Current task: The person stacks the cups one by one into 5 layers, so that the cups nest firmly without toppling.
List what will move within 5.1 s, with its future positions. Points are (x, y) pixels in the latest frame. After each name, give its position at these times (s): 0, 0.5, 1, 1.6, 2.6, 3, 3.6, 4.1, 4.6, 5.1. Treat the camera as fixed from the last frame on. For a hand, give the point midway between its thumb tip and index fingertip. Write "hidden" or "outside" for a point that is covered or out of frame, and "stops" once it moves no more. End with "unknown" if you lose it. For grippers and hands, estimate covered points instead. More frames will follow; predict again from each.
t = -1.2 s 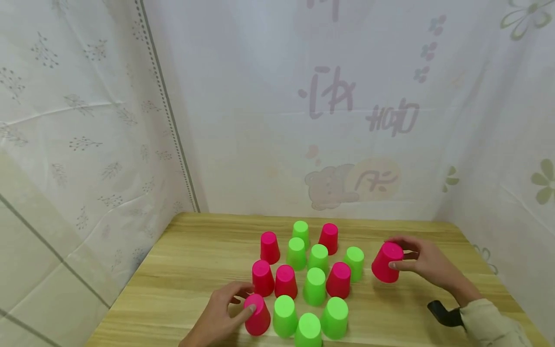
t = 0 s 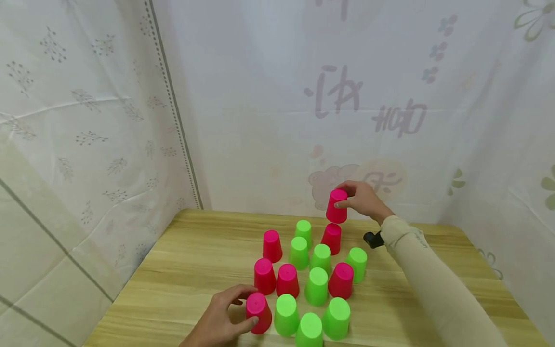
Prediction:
pink plastic cup: (337, 206) (331, 206) (340, 213) (344, 219) stops
pink plastic cup: (258, 313) (258, 313) (258, 313) (258, 313) (260, 315) (263, 311) (273, 282) (289, 242) (305, 219) (317, 210)
left hand: (252, 307) (253, 306) (254, 307) (254, 307) (254, 310) (257, 303) (267, 276) (281, 237) (299, 212) (313, 202)
right hand: (329, 199) (323, 198) (333, 206) (337, 211) (336, 210) (345, 205) (358, 220) (367, 242) (366, 260) (368, 265)

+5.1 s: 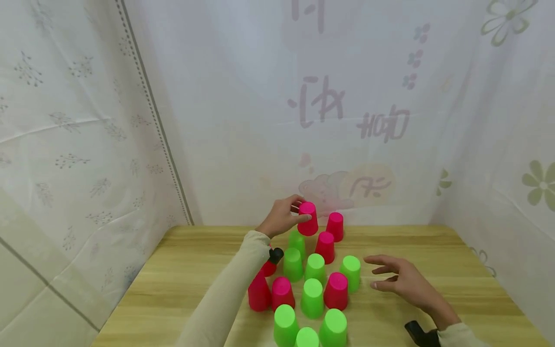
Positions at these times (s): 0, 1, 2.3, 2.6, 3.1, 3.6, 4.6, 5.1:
pink plastic cup: (307, 219) (313, 223) (314, 227) stops
left hand: (303, 211) (307, 218) (309, 224) (303, 220) (280, 223) (265, 242) (257, 256) (257, 258)
right hand: (361, 272) (365, 278) (363, 283) (364, 283) (362, 283) (361, 277) (344, 267) (344, 262)

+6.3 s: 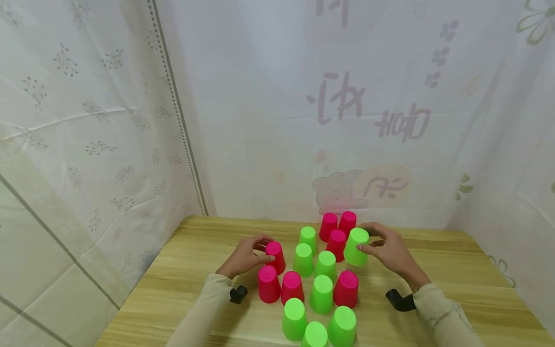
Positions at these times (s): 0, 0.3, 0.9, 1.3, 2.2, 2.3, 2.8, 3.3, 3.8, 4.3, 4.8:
green plastic cup: (356, 247) (354, 238) (337, 219) (325, 210) (308, 211) (307, 212) (308, 219) stops
pink plastic cup: (275, 257) (275, 257) (275, 257) (275, 257) (275, 257) (275, 257) (275, 257) (275, 257) (275, 257) (279, 254) (284, 235)
left hand: (268, 252) (269, 252) (268, 252) (268, 253) (268, 252) (268, 253) (268, 252) (268, 253) (267, 253) (270, 248) (277, 229)
right hand: (351, 238) (349, 229) (331, 211) (317, 202) (301, 204) (301, 206) (302, 216) (303, 221) (304, 218) (313, 211) (333, 228)

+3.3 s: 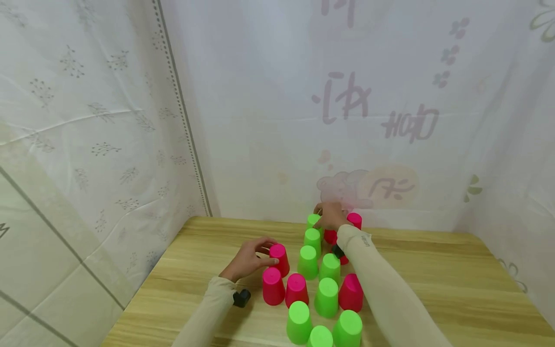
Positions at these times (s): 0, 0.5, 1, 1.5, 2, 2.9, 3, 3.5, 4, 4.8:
pink plastic cup: (279, 260) (280, 260) (282, 257) (288, 237) (296, 228) (298, 229) stops
pink plastic cup: (351, 292) (351, 292) (351, 292) (351, 292) (351, 292) (351, 292) (351, 292) (352, 291) (351, 292) (362, 276)
left hand: (272, 255) (272, 255) (274, 249) (281, 231) (290, 221) (289, 222) (288, 222) (282, 219) (272, 241) (270, 280)
right hand: (308, 223) (309, 219) (318, 212) (339, 230) (356, 282) (352, 290) (352, 289) (347, 288) (344, 286) (356, 268)

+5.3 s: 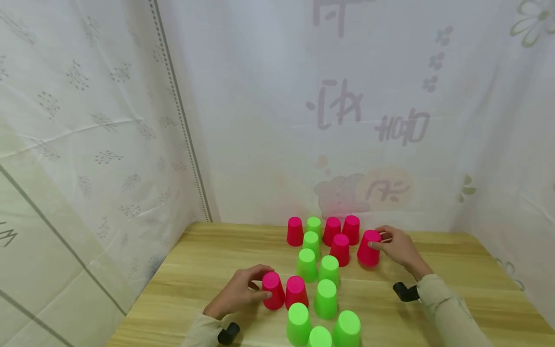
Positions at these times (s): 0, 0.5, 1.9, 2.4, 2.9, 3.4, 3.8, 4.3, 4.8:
pink plastic cup: (369, 249) (369, 234) (367, 219) stops
pink plastic cup: (273, 290) (271, 287) (283, 234) (298, 216) (302, 209) stops
green plastic cup: (347, 330) (347, 330) (347, 330) (347, 330) (347, 330) (347, 330) (346, 329) (348, 327) (353, 316)
left hand: (267, 286) (265, 281) (277, 231) (292, 211) (296, 204) (299, 204) (297, 203) (286, 209) (288, 242)
right hand: (364, 241) (366, 227) (384, 227) (373, 240) (344, 310) (344, 324) (339, 324) (342, 322) (349, 310)

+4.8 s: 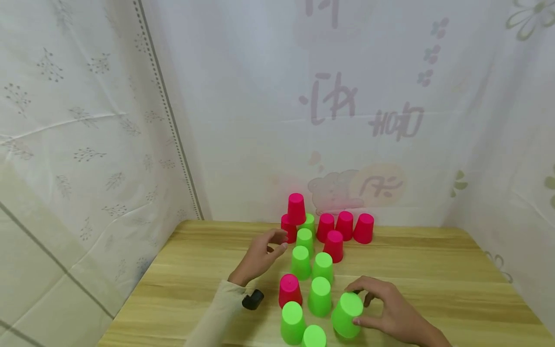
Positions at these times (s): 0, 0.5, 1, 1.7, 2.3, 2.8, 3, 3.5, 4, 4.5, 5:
green plastic cup: (348, 315) (345, 287) (333, 247) (323, 210) (322, 208) stops
pink plastic cup: (290, 289) (290, 289) (291, 290) (290, 290) (290, 291) (287, 289) (284, 286) (285, 262) (296, 223) (324, 208) (335, 202)
left hand: (282, 241) (286, 283) (287, 288) (287, 290) (286, 291) (284, 288) (281, 282) (281, 257) (293, 218) (321, 202) (334, 195)
right hand: (344, 310) (341, 279) (328, 240) (314, 203) (313, 200) (310, 199) (314, 199) (329, 212) (323, 244) (310, 287) (314, 286)

